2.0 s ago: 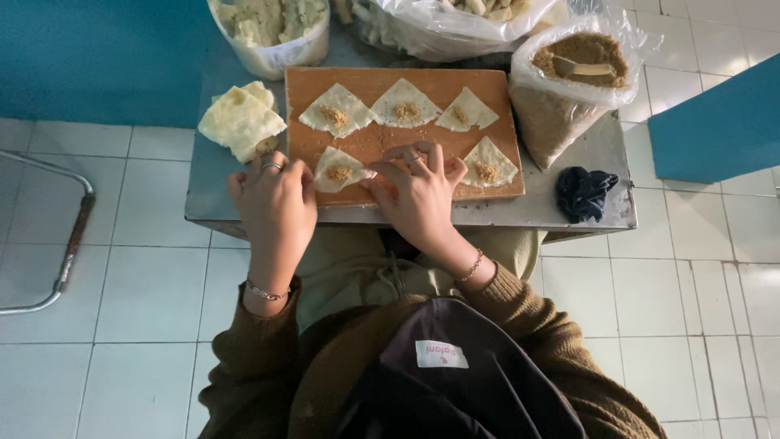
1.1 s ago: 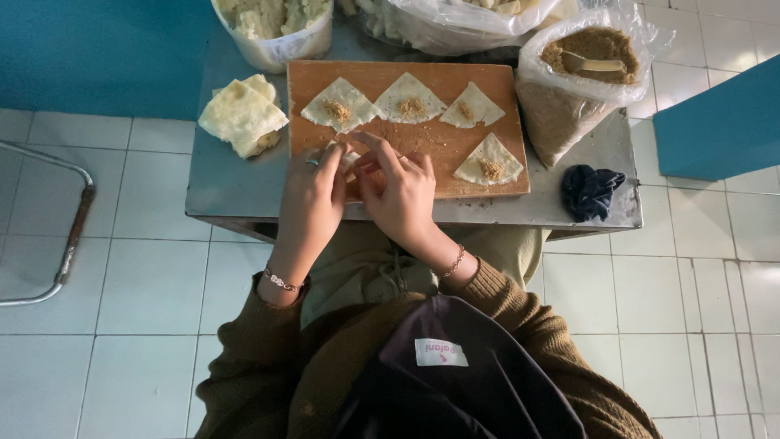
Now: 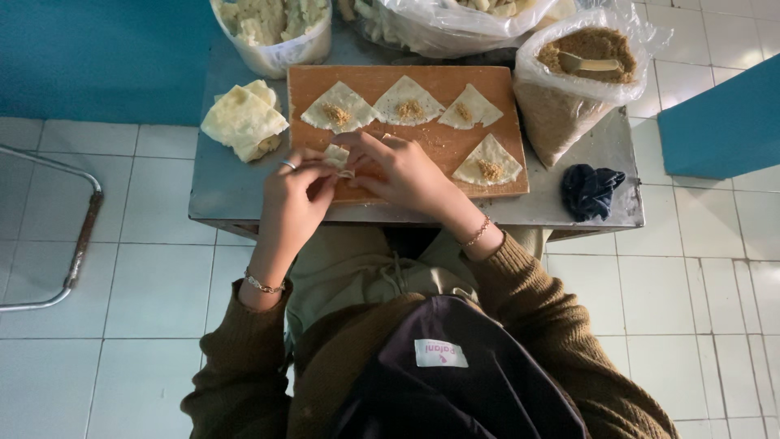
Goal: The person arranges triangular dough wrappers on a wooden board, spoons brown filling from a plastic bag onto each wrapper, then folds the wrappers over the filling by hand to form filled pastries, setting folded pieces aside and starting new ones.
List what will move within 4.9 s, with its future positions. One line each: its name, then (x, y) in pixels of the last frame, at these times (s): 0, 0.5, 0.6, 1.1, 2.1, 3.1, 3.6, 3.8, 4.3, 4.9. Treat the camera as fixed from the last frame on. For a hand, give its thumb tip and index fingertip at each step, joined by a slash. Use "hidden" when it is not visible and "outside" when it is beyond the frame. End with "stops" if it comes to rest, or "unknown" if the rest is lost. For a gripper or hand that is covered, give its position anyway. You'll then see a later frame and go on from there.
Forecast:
triangular dough wrapper with filling: (339, 163) (336, 160) (336, 160) (333, 157) (333, 152) (307, 136) hidden hidden hidden hidden
left hand: (333, 178)/(336, 168) (333, 168)/(326, 164) (336, 171)/(326, 167) (331, 174)/(329, 169) (330, 162)/(328, 153) (305, 153)/(298, 152) (309, 116)/(301, 112) (306, 118)/(302, 119) (319, 101)/(320, 100) (329, 113)/(346, 82)
right hand: (353, 183)/(339, 137) (345, 175)/(341, 163) (345, 175)/(342, 164) (348, 176)/(342, 161) (344, 164)/(337, 152) (325, 150)/(313, 137) unknown

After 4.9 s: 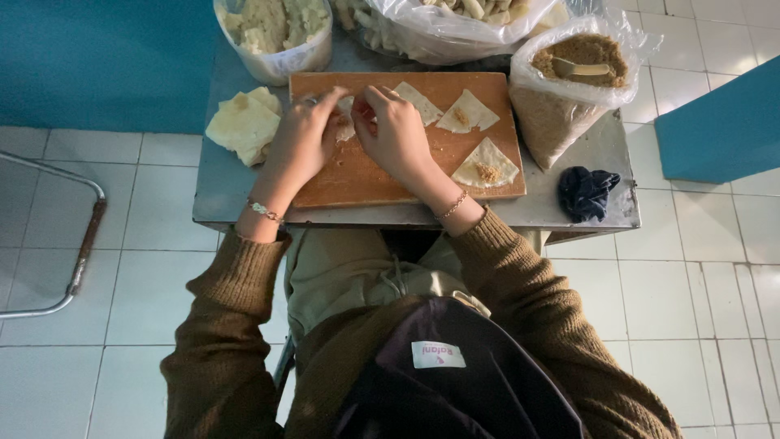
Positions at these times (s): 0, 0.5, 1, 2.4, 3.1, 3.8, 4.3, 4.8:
triangular dough wrapper with filling: (345, 118) (340, 117) (340, 110) (336, 107) (338, 102) (337, 98) (335, 94) (334, 82)
left hand: (330, 118)/(346, 89) (327, 135)/(339, 108) (327, 121)/(331, 115) (331, 118)/(326, 111) (329, 119)/(325, 115) (331, 107)/(329, 103) (318, 102)/(340, 83) (308, 97)/(328, 78)
right hand: (359, 117)/(359, 109) (356, 120)/(347, 113) (350, 140)/(350, 117) (333, 123)/(343, 111) (339, 117)/(339, 106) (342, 112)/(340, 101) (358, 105)/(345, 84) (346, 86)/(348, 74)

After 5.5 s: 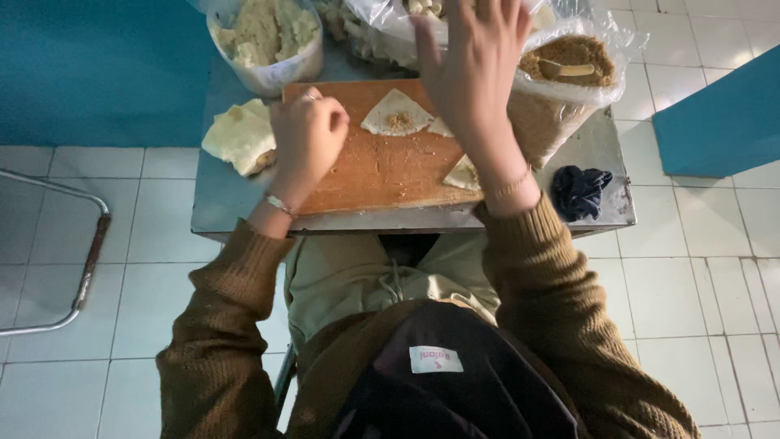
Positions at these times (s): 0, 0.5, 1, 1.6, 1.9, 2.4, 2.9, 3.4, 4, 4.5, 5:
triangular dough wrapper with filling: (396, 117) (398, 117) (406, 113) (407, 115) (401, 114) (397, 111) (399, 105) (397, 104) (399, 103) (396, 101) (393, 97)
left hand: (342, 117)/(342, 121) (366, 119)/(367, 118) (395, 103)/(394, 100) (394, 123)/(397, 112) (392, 128)/(394, 101) (392, 129)/(394, 113) (388, 113)/(386, 111) (393, 109)/(390, 108) (383, 115)/(381, 112) (387, 112)/(386, 106) (384, 108)/(387, 100)
right hand: (422, 21)/outside (426, 121)/(430, 122) (425, 114)/(427, 92) (418, 109)/(420, 74) (408, 106)/(407, 60) (417, 114)/(409, 79) (412, 120)/(402, 96) (403, 110)/(401, 105) (406, 125)/(406, 114) (404, 108)/(403, 103) (401, 112)/(401, 108)

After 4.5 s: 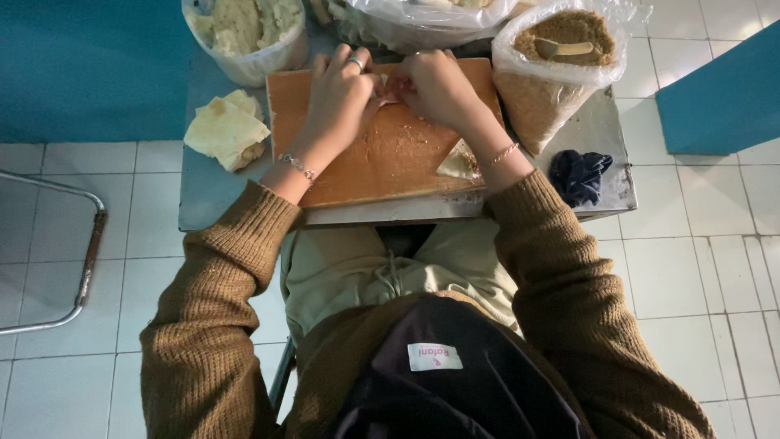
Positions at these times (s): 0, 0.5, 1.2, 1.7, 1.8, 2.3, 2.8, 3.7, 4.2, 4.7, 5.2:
triangular dough wrapper with filling: (385, 89) (382, 85) (381, 83) (382, 77) (382, 75) (378, 68) hidden hidden hidden hidden hidden
triangular dough wrapper with filling: (462, 162) (462, 162) (462, 162) (462, 162) (462, 162) (462, 162) (462, 162) (477, 157) (492, 148) (484, 148) (482, 145)
left hand: (380, 99)/(378, 93) (376, 95)/(380, 86) (367, 86)/(366, 90) (363, 85)/(362, 88) (362, 84)/(364, 85) (363, 85)/(361, 81) (408, 156)/(402, 150) (447, 167)/(444, 147) (478, 165)/(481, 145) (473, 173)/(477, 141) (461, 168)/(463, 160)
right hand: (397, 94)/(396, 89) (393, 99)/(394, 95) (399, 99)/(392, 84) (405, 87)/(383, 68) (408, 87)/(384, 64) (391, 72)/(375, 49) outside (491, 161)/(497, 155) (491, 161)/(515, 132) (489, 164)/(509, 122) (488, 178)/(499, 126)

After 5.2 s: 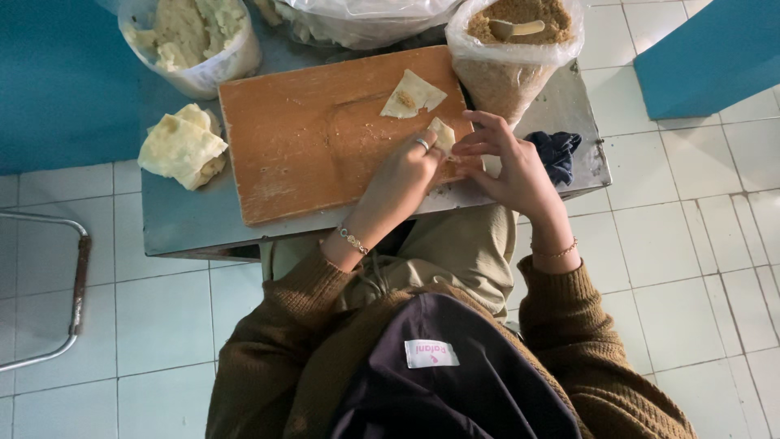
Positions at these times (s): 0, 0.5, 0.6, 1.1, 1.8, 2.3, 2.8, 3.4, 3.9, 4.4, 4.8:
triangular dough wrapper with filling: (442, 139) (442, 135) (444, 136) (443, 137) (440, 133) (440, 132) (438, 129) (433, 120) (423, 133) hidden hidden
left hand: (436, 160)/(437, 152) (442, 149)/(436, 151) (442, 145)/(436, 146) (436, 156)/(433, 143) (432, 143)/(427, 136) (428, 151)/(431, 137) (425, 145)/(426, 131) (414, 138)/(424, 110) (371, 104)/(359, 104) (375, 98)/(376, 101) (379, 100)/(381, 101)
right hand: (464, 168)/(468, 114) (455, 146)/(454, 140) (455, 149)/(454, 135) (457, 159)/(452, 145) (441, 145)/(443, 129) (449, 151)/(445, 137) (448, 147)/(444, 130) (456, 133)/(437, 112) (440, 143)/(420, 125) (444, 52)/(441, 39) (442, 98)/(448, 94)

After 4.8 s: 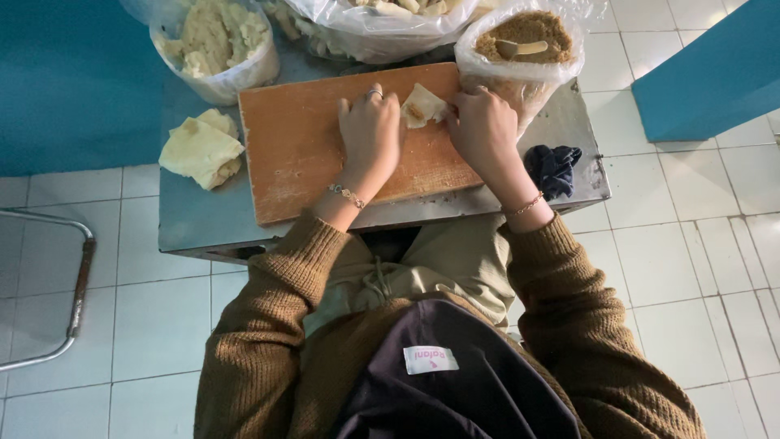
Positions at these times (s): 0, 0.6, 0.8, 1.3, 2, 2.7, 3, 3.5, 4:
left hand: (387, 111)/(389, 112) (396, 109)/(399, 76) (406, 101)/(408, 83) (413, 101)/(419, 75) (415, 124)/(410, 114) (421, 102)/(407, 101) (411, 100)/(405, 95) (409, 108)/(403, 101) (404, 91)/(400, 93)
right hand: (448, 111)/(453, 107) (437, 106)/(447, 85) (437, 106)/(445, 81) (437, 109)/(437, 72) (439, 111)/(432, 61) (425, 106)/(426, 100) (425, 109)/(422, 102) (422, 115)/(424, 105) (433, 102)/(422, 91)

